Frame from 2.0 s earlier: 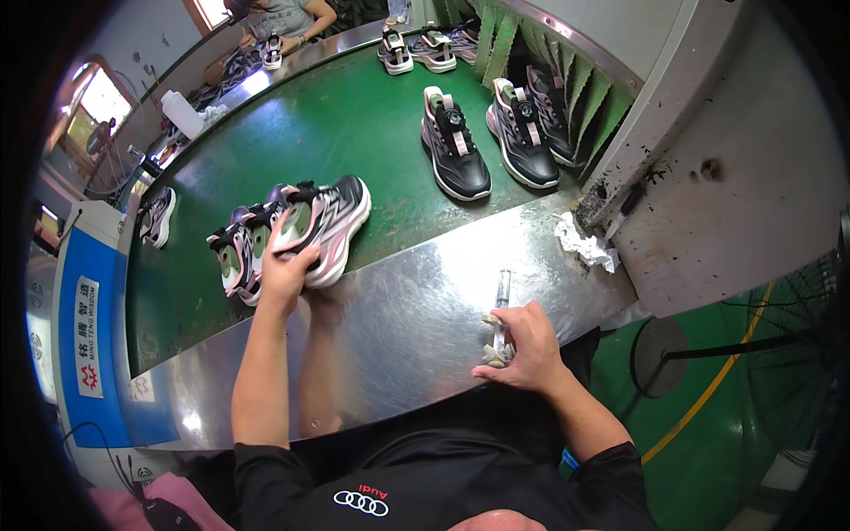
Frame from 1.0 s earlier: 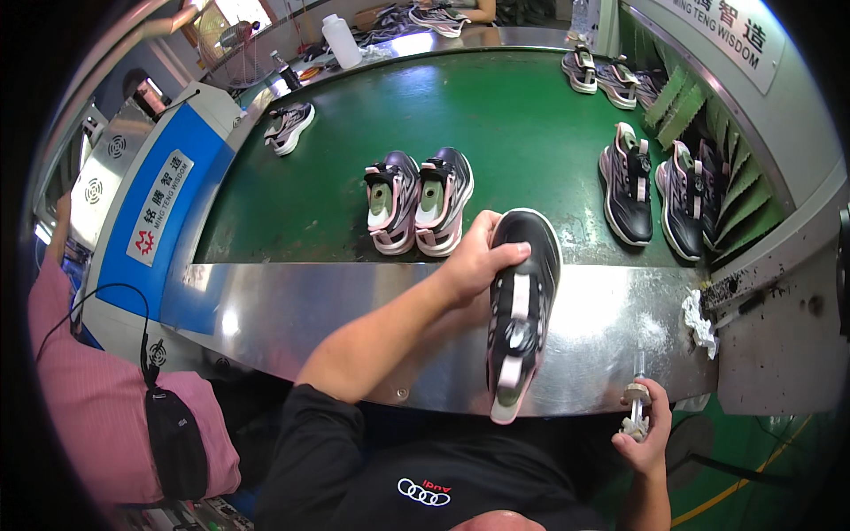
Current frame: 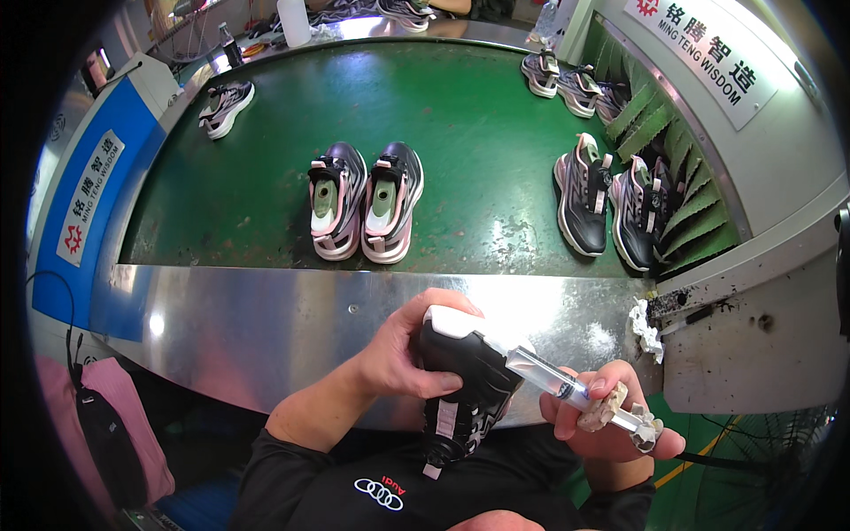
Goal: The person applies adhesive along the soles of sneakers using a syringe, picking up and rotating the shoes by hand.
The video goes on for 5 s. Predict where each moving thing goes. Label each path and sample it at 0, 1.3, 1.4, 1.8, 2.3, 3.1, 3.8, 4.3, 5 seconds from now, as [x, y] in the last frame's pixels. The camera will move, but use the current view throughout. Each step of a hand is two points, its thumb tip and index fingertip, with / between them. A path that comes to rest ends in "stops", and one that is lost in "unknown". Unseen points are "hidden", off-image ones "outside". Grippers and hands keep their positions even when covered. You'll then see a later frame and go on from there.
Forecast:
clear adhesive syringe: [571, 390] [530, 397] [531, 402] [523, 435] [522, 441] [506, 420] [487, 424] [485, 433] [522, 473]
black and pink sneaker: [465, 382] [421, 339] [417, 338] [416, 336] [405, 340] [365, 352] [371, 366] [392, 381] [425, 389]
left hand: [456, 388]/[474, 314] [406, 289]/[430, 250] [402, 285]/[427, 249] [384, 267]/[423, 247] [373, 257]/[406, 245] [294, 320]/[304, 300] [290, 381]/[289, 348] [315, 429]/[319, 386] [403, 473]/[435, 432]
right hand: [686, 449]/[597, 390] [600, 479]/[542, 402] [598, 484]/[539, 408] [583, 510]/[531, 443] [575, 509]/[528, 447] [524, 495]/[509, 423] [498, 502]/[493, 429] [494, 513]/[490, 441] outside/[522, 479]

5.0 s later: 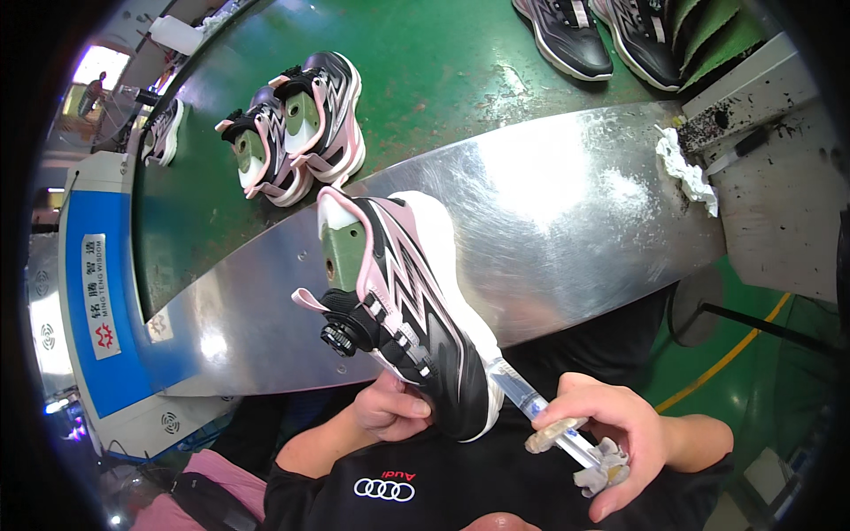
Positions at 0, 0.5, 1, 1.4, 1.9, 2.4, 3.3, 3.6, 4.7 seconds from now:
clear adhesive syringe: [537, 409] [602, 445] [598, 428] [577, 414] [567, 402] [631, 314] [599, 229] [603, 248] [611, 273]
black and pink sneaker: [405, 312] [436, 295] [451, 281] [452, 268] [448, 263] [405, 315] [528, 19] stops
black and pink sneaker: [323, 117] [323, 117] [323, 117] [323, 117] [323, 117] [323, 117] [323, 117] [346, 99] [391, 234]
left hand: [416, 414]/[448, 355] [489, 378]/[518, 328] [520, 339]/[533, 280] [518, 329]/[540, 292] [514, 327]/[542, 295] [435, 407]/[464, 346] [320, 210]/[275, 174] [334, 127]/[292, 89] [358, 141]/[357, 150]
right hand: [584, 527]/[535, 418] outside/[600, 473] [563, 530]/[583, 459] [538, 488]/[556, 442] [528, 467]/[542, 431] [566, 401]/[616, 341] [556, 315]/[595, 242] [558, 321]/[596, 244] [573, 333]/[606, 248]

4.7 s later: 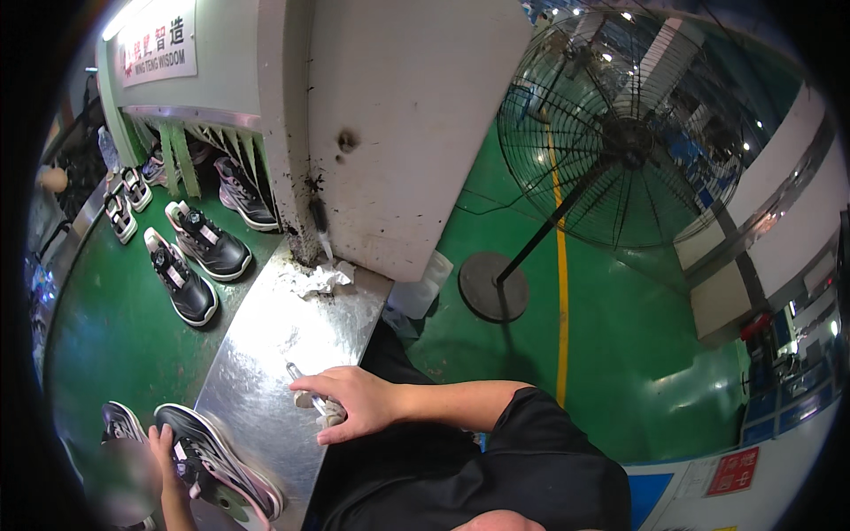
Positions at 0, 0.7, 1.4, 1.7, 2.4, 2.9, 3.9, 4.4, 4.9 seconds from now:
clear adhesive syringe: [308, 389] [250, 419] [212, 455] [216, 452] [226, 446] [252, 447] [309, 467] [305, 461] [291, 468]
black and pink sneaker: [219, 465] [199, 485] [206, 495] [203, 494] [190, 488] [174, 477] [202, 469] [226, 490] [237, 509]
left hand: [164, 423]/[169, 428] [199, 484]/[174, 444] [224, 494]/[183, 453] [219, 493]/[179, 450] [188, 486]/[178, 445] [165, 476]/[171, 433] [154, 467]/[160, 437] [164, 496]/[171, 475] outside
right hand: [324, 437]/[294, 380] [351, 396]/[243, 411] [251, 438]/[206, 446] [263, 435]/[210, 444] [288, 446]/[231, 437] [324, 456]/[258, 443] [387, 473]/[313, 467] [376, 470]/[309, 461] [360, 497]/[292, 470]

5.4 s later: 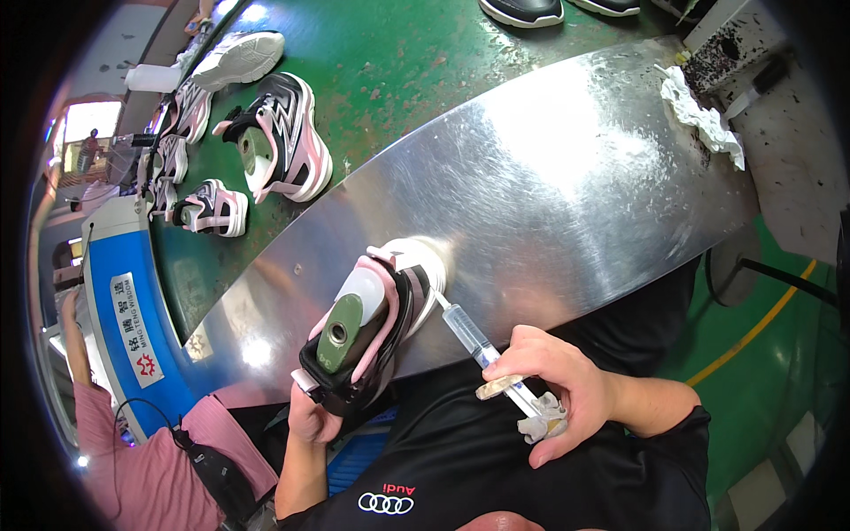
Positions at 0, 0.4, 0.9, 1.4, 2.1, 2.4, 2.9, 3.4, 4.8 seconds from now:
clear adhesive syringe: [487, 356] [480, 364] [498, 418] [591, 472] [596, 435] [582, 416] [577, 416] [572, 417] [602, 211]
black and pink sneaker: [372, 323] [372, 330] [380, 334] [411, 315] [439, 292] [430, 281] [424, 279] hidden [408, 19]
left hand: [318, 388]/[325, 346] [356, 418]/[369, 350] [411, 420]/[436, 345] [481, 397]/[512, 328] [523, 336]/[532, 294] [510, 339]/[530, 300] [506, 344]/[532, 305] unknown
right hand: [524, 463]/[485, 374] [511, 474]/[478, 382] [532, 526]/[494, 430] outside/[581, 503] [554, 524]/[567, 476] [542, 486]/[550, 455] [544, 469]/[540, 453] [544, 463]/[541, 450] [563, 295]/[596, 219]

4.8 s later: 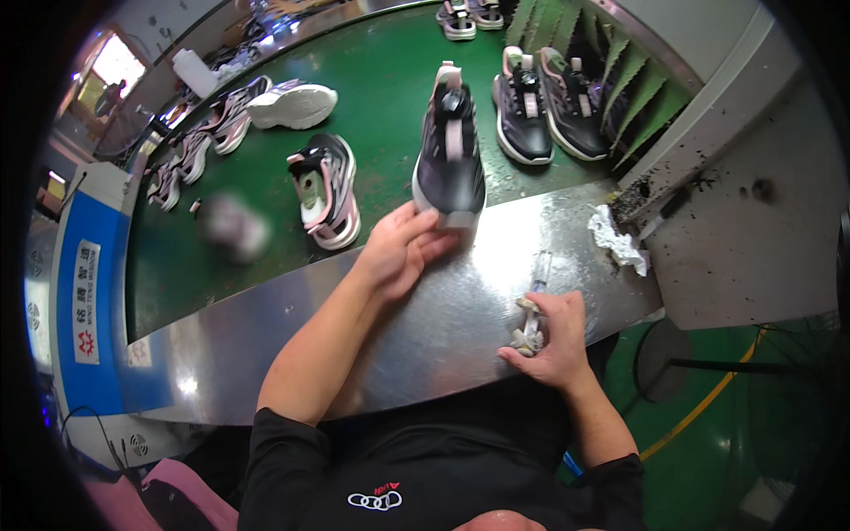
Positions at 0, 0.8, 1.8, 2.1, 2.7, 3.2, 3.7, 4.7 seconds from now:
clear adhesive syringe: [537, 295] [514, 298] [549, 304] [582, 300] [527, 301] [447, 317] [454, 316] [468, 347]
black and pink sneaker: [449, 149] [498, 130] stops
black and pink sneaker: [327, 190] [326, 188] [394, 275] [402, 271] [349, 307] [344, 332] [336, 324] [353, 288]
left hand: [428, 227]/[436, 215] [314, 212]/[297, 179] [372, 334]/[341, 269] [384, 208]/[382, 219] [349, 289]/[358, 233] [369, 336]/[367, 265] [358, 330]/[358, 256] [310, 260]/[343, 227]
right hand: [504, 350]/[532, 298] [480, 351]/[508, 301] [524, 347]/[547, 294] [571, 335]/[584, 284] [626, 390]/[549, 286] [615, 372]/[462, 310] [623, 375]/[467, 308] [552, 421]/[476, 350]

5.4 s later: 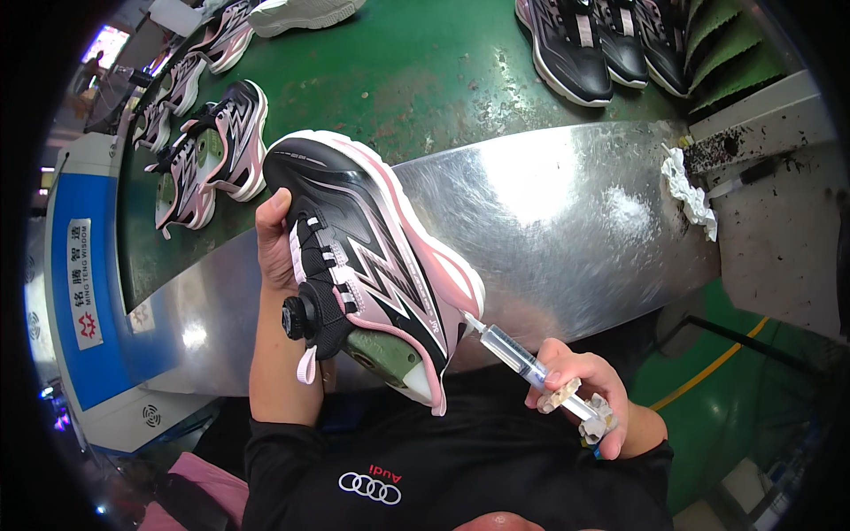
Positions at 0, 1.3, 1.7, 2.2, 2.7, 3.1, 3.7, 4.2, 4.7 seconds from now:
clear adhesive syringe: [534, 372] [478, 361] [473, 373] [476, 401] [557, 474] [589, 473] [560, 446] [555, 430] [551, 423]
black and pink sneaker: [372, 268] [342, 311] [348, 325] [370, 324] [405, 318] [434, 316] [437, 297] [436, 281] [435, 276]
left hand: [277, 188]/[319, 156] [264, 352]/[265, 331] [285, 387]/[289, 347] [362, 437]/[380, 365] [436, 423]/[472, 373] [494, 388]/[511, 316] [501, 361]/[522, 319] [507, 356]/[534, 315] [510, 349]/[536, 311]
right hand: [613, 462]/[541, 380] [505, 461]/[481, 373] [498, 473]/[474, 386] [504, 505]/[476, 414] outside/[552, 495] outside/[580, 507] [518, 517]/[540, 475] [518, 486]/[529, 459] [514, 479]/[530, 450]

